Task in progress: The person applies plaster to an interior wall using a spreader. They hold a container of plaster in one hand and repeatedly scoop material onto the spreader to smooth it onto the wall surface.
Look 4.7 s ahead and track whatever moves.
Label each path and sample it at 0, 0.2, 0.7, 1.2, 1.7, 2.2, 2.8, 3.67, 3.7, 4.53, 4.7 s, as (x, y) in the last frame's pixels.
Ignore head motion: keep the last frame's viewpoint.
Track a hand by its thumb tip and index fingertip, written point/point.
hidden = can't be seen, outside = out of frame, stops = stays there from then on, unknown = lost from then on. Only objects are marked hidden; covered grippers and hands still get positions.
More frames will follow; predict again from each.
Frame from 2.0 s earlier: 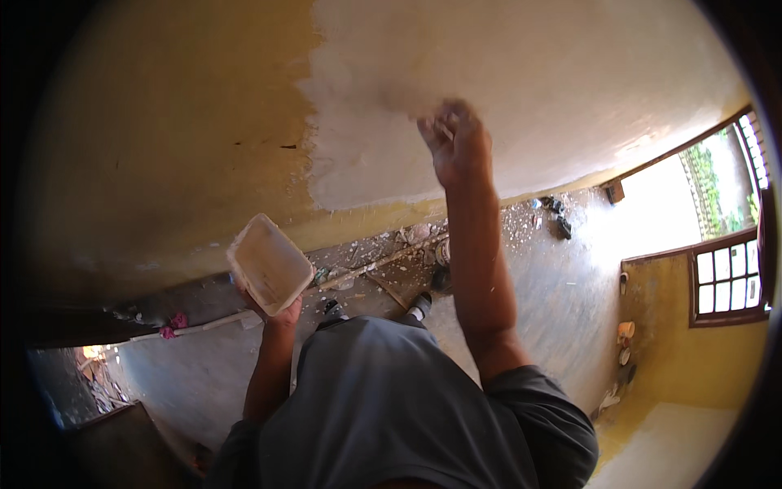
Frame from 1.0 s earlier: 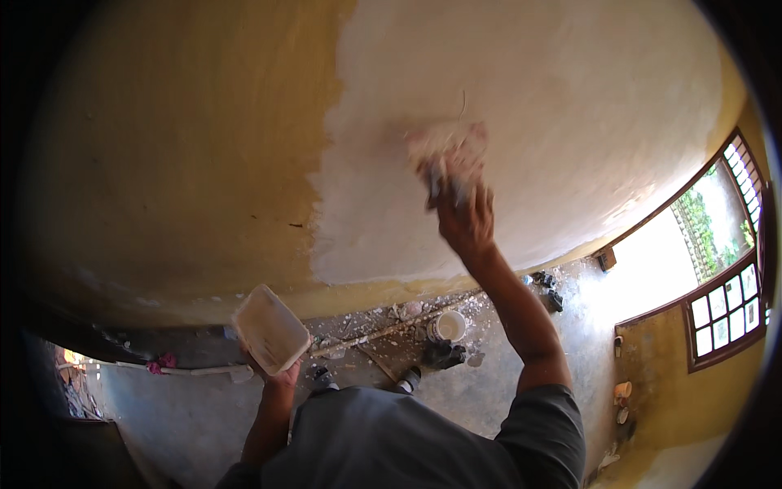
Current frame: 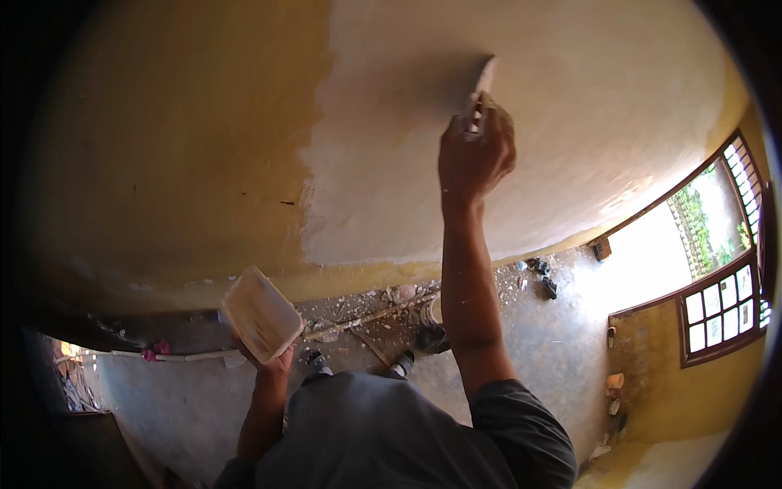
rectangular plastic plaster container: (262, 315) (259, 317) (268, 316) (260, 321) (256, 319) (264, 316) (267, 313) (264, 316) (265, 316) (254, 331) (256, 332)
flat plaster spreader: (483, 90) (388, 145) (401, 144) (448, 199) (335, 202) (574, 106) (429, 128) (369, 181) (368, 191) (326, 255) (318, 256)
left hand: (230, 328)/(254, 296) (229, 331)/(253, 300) (234, 328)/(260, 295) (229, 335)/(252, 302) (228, 333)/(254, 299) (234, 330)/(259, 295) (234, 325)/(262, 291) (233, 327)/(263, 295) (233, 328)/(262, 296) (221, 342)/(255, 307) unknown
right hand: (469, 105)/(479, 97) (388, 167)/(382, 150) (398, 179)/(402, 157) (429, 204)/(448, 189) (339, 231)/(328, 210) (570, 124)/(561, 108) (407, 152)/(413, 128) (357, 202)/(353, 178) (357, 212)/(351, 190) (343, 292)/(327, 285) (342, 275)/(328, 270)

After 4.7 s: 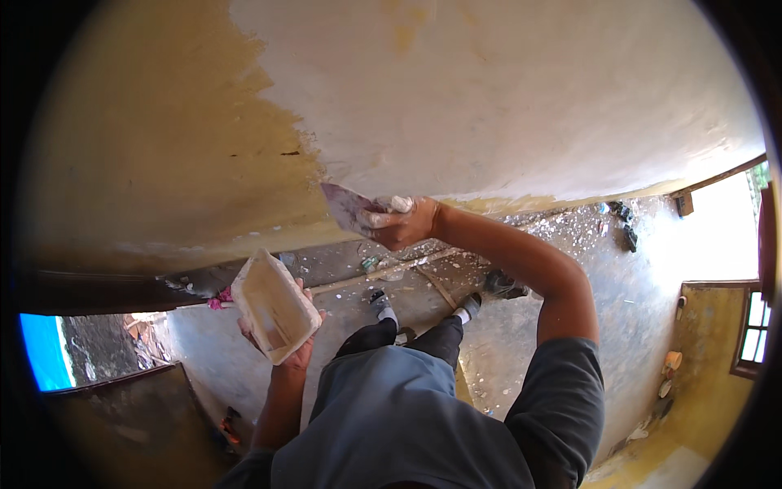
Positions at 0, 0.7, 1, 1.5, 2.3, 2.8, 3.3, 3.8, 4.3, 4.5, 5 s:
flat plaster spreader: (353, 209) (451, 177) (361, 49) (423, 198) (441, 190) (470, 140) (448, 219) (410, 200) (380, 162) (363, 133) (259, 203)
right hand: (383, 229)/(365, 225) (454, 201)/(446, 194) (345, 113)/(317, 73) (419, 223)/(407, 210) (437, 191)/(449, 184) (489, 140)/(495, 132) (444, 222)/(451, 216) (403, 206)/(420, 193) (375, 151)/(399, 140) (354, 123)/(392, 116) (285, 214)/(278, 206)

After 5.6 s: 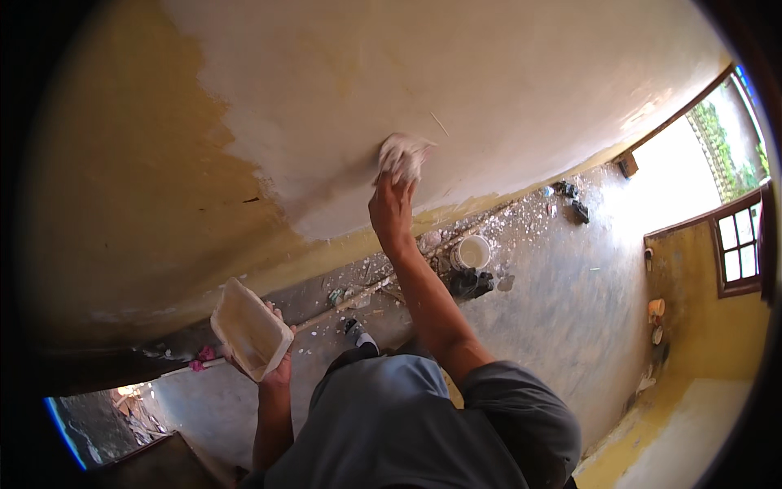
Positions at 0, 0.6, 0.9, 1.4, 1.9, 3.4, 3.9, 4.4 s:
flat plaster spreader: (402, 160) (410, 132) (343, 113) (407, 112) (451, 93) (457, 124) (409, 176) (428, 180)
right hand: (392, 189)/(398, 163) (417, 147)/(425, 132) (332, 127)/(345, 111) (401, 162)/(404, 140) (445, 109)/(460, 94) (459, 138)/(464, 121) (398, 202)/(400, 180) (434, 190)/(442, 177)

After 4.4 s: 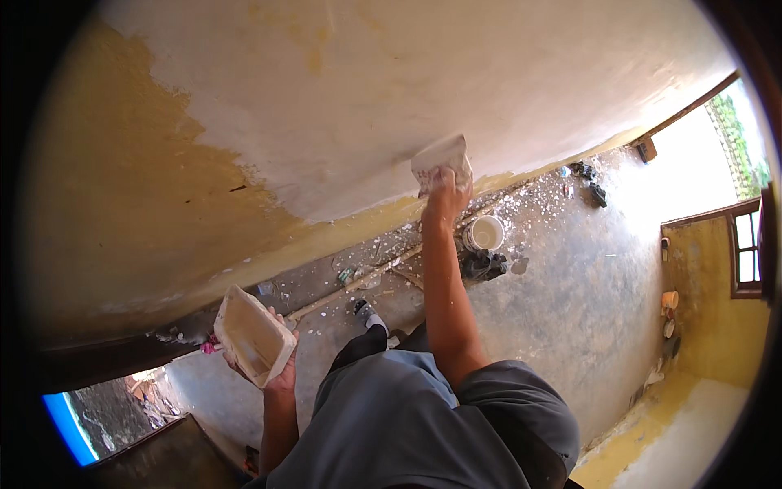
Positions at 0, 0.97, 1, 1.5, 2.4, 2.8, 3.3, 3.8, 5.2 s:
rectangular plastic plaster container: (254, 337) (259, 335) (259, 338) (258, 334) (259, 334) (262, 329) (288, 317) (292, 309) (294, 312)
flat plaster spreader: (441, 163) (465, 195) (460, 194) (352, 214) (353, 199) (422, 217) (408, 212) (428, 205) (464, 166)
left hand: (224, 354)/(249, 310) (228, 353)/(254, 310) (229, 356)/(253, 312) (229, 356)/(253, 312) (230, 351)/(254, 307) (233, 348)/(258, 300) (257, 326)/(288, 290) (257, 318)/(296, 283) (259, 328)/(294, 291)
right hand: (447, 174)/(456, 159) (459, 204)/(457, 192) (458, 203)/(461, 192) (364, 228)/(361, 212) (348, 206)/(360, 199) (425, 226)/(423, 222) (417, 215)/(429, 210) (445, 206)/(448, 202) (451, 184)/(456, 184)

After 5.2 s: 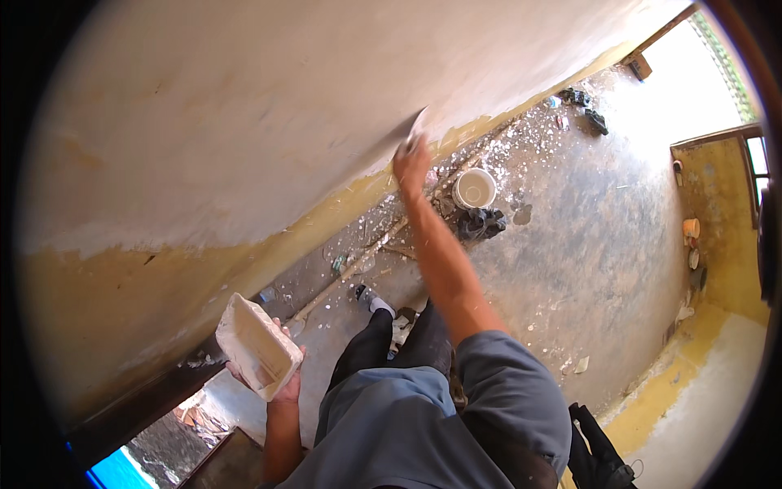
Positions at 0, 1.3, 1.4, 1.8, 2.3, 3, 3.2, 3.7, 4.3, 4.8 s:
rectangular plastic plaster container: (259, 347) hidden hidden hidden hidden (266, 300) (274, 281) (275, 289) (263, 302) (260, 308)
flat plaster spreader: (417, 127) (417, 113) (374, 162) (465, 88) (384, 174) (352, 181) (271, 241) (225, 178) (44, 155) (214, 224)
right hand: (407, 152)/(413, 150) (400, 142)/(405, 132) (387, 176)/(388, 165) (462, 106)/(475, 103) (381, 178)/(387, 168) (368, 183)/(371, 156) (270, 229)/(263, 182) (244, 157)/(242, 166) unknown

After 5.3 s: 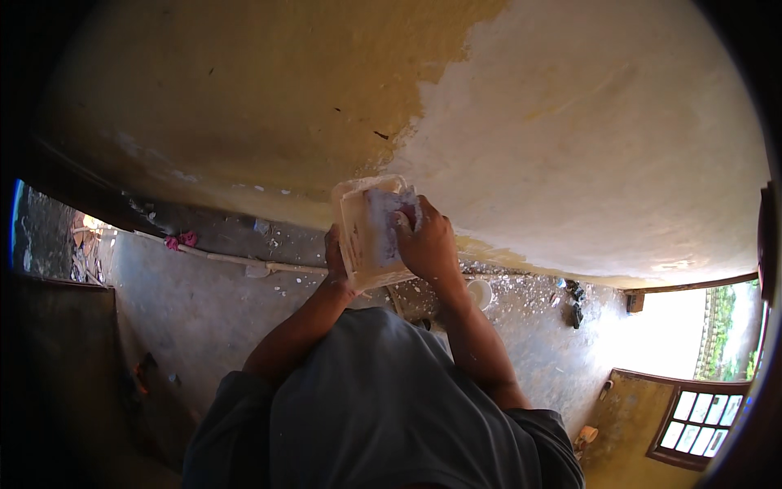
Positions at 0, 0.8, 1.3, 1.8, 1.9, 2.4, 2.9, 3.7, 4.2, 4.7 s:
rectangular plastic plaster container: (364, 235) (392, 235) (376, 224) (358, 224) (353, 223) (351, 225) (339, 224) (340, 230) (340, 224) (317, 226)
flat plaster spreader: (391, 225) (412, 224) (533, 136) (481, 110) (468, 129) (595, 146) (525, 173) (523, 68) (528, 61) (570, 228)
left hand: (329, 223)/(371, 206) (358, 213)/(395, 210) (332, 209)/(367, 199) (315, 210)/(349, 197) (312, 209)/(346, 196) (306, 215)/(341, 201) (299, 215)/(330, 198) (298, 222)/(333, 205) (300, 219)/(335, 204) (277, 224)/(312, 205)
right hand: (398, 219)/(407, 210) (430, 218)/(426, 212) (524, 176)/(525, 153) (470, 148)/(485, 119) (467, 150)/(473, 121) (577, 156)/(594, 151) (514, 193)/(505, 167) (522, 94)/(512, 51) (526, 111)/(527, 63) (562, 226)/(570, 222)

